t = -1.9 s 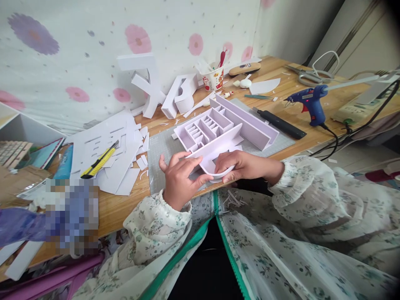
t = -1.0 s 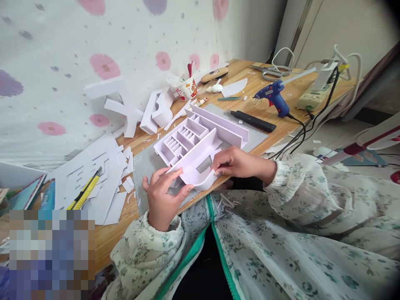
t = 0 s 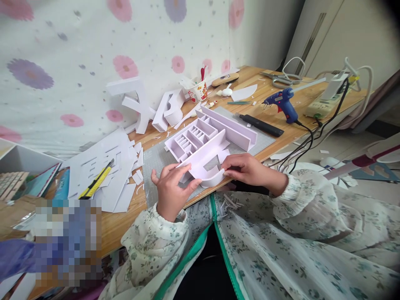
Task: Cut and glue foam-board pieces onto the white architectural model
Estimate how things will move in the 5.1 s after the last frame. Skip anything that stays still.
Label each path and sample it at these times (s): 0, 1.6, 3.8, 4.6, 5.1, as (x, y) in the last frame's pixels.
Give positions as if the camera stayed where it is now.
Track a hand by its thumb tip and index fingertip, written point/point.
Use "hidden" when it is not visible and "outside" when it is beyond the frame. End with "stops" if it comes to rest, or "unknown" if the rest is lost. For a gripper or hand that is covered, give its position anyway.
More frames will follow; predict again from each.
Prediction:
curved white foam-board strip: (208, 181) (221, 223) (228, 221) (229, 226) (222, 206)
left hand: (200, 178)/(191, 168) (208, 197)/(208, 215) (217, 197)/(218, 211) (220, 200)/(221, 214) (213, 182)/(218, 203)
right hand: (224, 173)/(223, 175) (226, 212)/(219, 226) (228, 197)/(239, 224) (224, 208)/(233, 229) (226, 212)/(222, 238)

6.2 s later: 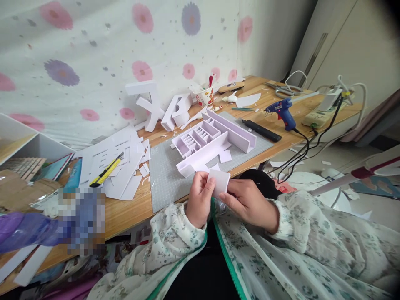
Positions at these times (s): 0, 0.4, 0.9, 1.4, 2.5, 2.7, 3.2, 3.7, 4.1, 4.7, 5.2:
curved white foam-board strip: (219, 182) (220, 200) (219, 206) (215, 202) (215, 214) (215, 221) (215, 220) (218, 176) (221, 194) (215, 204) (216, 214)
left hand: (212, 177)/(211, 179) (220, 179)/(214, 193) (222, 186)/(216, 198) (208, 180)/(211, 194) (210, 181)/(211, 200) (214, 186)/(212, 207) (214, 187)/(210, 208) (208, 182)/(210, 187) (213, 190)/(210, 196) (212, 183)/(209, 195) (215, 185)/(212, 201)
right hand: (219, 193)/(225, 202) (217, 198)/(228, 204) (219, 201)/(226, 209) (220, 213)/(229, 212) (225, 230)/(229, 225) (228, 233)/(231, 233) (230, 233)/(230, 226) (230, 195)/(219, 196) (229, 194)/(220, 171) (216, 205)/(224, 206) (223, 216)/(230, 220)

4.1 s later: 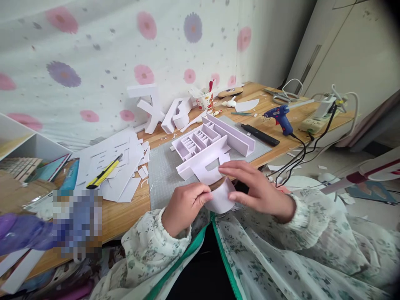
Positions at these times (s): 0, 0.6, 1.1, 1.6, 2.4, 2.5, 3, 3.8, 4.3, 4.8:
curved white foam-board strip: (221, 197) (214, 207) (216, 218) (214, 216) (214, 207) (214, 205) (208, 176) (204, 179) stops
left hand: (212, 193)/(209, 199) (211, 186)/(208, 198) (214, 188)/(212, 204) (213, 181)/(212, 198) (199, 173)/(203, 189) (197, 173)/(202, 189) (178, 176)/(181, 170) (187, 172)/(194, 165) (189, 172)/(195, 168) (197, 176)/(195, 168)
right hand: (228, 197)/(219, 174) (215, 208)/(223, 210) (222, 219)/(230, 224) (219, 220)/(228, 222) (225, 215)/(224, 208) (226, 209)/(225, 205) (224, 178)/(217, 176) (219, 175)/(212, 176) stops

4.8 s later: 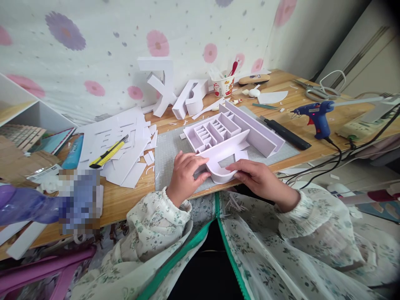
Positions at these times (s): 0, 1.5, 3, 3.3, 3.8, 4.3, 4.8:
left hand: (209, 172)/(209, 162) (210, 168)/(207, 163) (206, 165)/(208, 162) (207, 166)/(208, 163) (206, 165)/(208, 163) stops

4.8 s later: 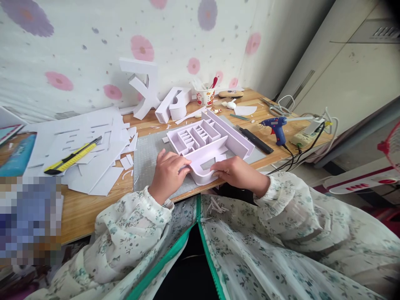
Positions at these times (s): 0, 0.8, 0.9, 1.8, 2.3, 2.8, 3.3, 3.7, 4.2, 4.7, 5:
left hand: (187, 167)/(189, 165) (187, 167)/(190, 166) (187, 167)/(190, 166) (188, 166)/(189, 166) (189, 166)/(190, 166) (188, 167)/(192, 164) (190, 171)/(192, 165) (194, 175)/(192, 164) (192, 171)/(191, 165) stops

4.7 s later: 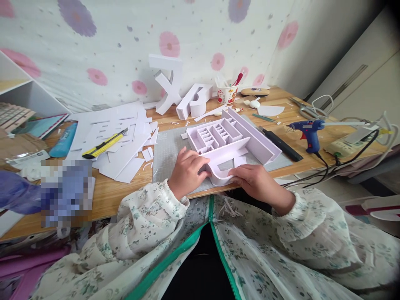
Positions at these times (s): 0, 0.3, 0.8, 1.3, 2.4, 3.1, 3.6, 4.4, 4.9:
left hand: (207, 169)/(208, 163) (207, 170)/(209, 164) (208, 169)/(209, 163) (208, 168)/(209, 163) (208, 170)/(210, 162) (206, 169)/(209, 160) (208, 171)/(210, 160) (216, 178)/(209, 162) (215, 178)/(207, 161)
right hand: (234, 177)/(228, 178) (234, 177)/(228, 179) (234, 176)/(229, 178) (234, 175)/(230, 177) (234, 176)/(227, 174) (241, 177)/(236, 177) (240, 178)/(235, 177) (238, 180)/(235, 176) (239, 185)/(235, 176)

